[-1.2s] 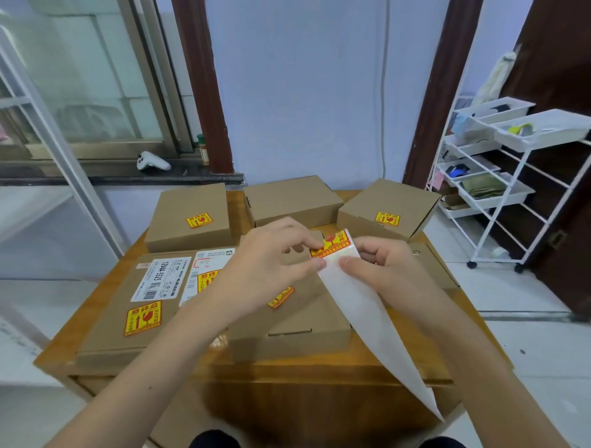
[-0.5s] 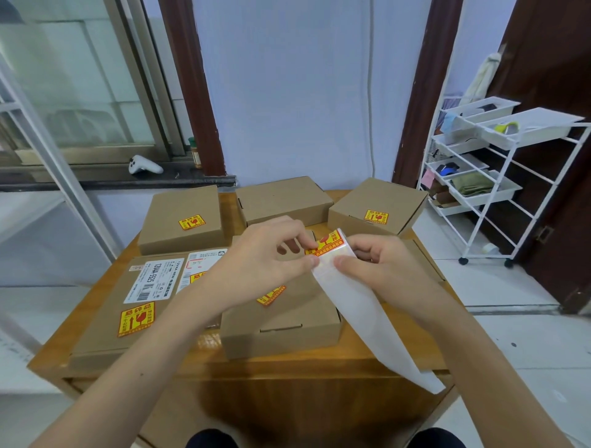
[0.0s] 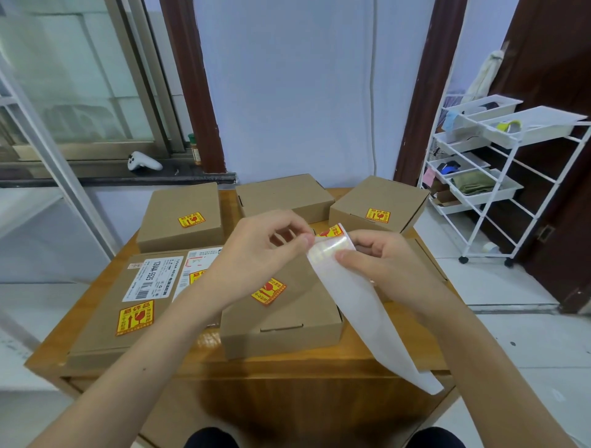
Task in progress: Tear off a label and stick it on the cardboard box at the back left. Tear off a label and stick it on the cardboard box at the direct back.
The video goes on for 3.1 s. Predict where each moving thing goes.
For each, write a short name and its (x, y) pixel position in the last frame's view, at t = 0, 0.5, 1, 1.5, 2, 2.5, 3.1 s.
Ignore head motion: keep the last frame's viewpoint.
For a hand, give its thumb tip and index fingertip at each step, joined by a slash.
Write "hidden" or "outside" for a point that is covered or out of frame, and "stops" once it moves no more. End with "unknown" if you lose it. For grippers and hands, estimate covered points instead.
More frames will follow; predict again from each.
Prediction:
label roll with white backing strip: (332, 255) (330, 244) (328, 232) (327, 229) (336, 229) (349, 238) (376, 307)
yellow and red fragile label: (327, 235) (295, 209) (276, 194) (273, 203) stops
left hand: (310, 234)/(315, 236) (272, 210)/(279, 213) (265, 188)/(266, 189) (265, 204)/(265, 207) (276, 210)/(278, 205) (273, 210)/(273, 221) (271, 223)/(284, 226)
right hand: (337, 252)/(322, 250) (339, 246)/(325, 245) (338, 234)/(326, 233) (336, 232)/(324, 228) (344, 231)/(333, 229) (354, 237)/(344, 237) (381, 310)/(386, 326)

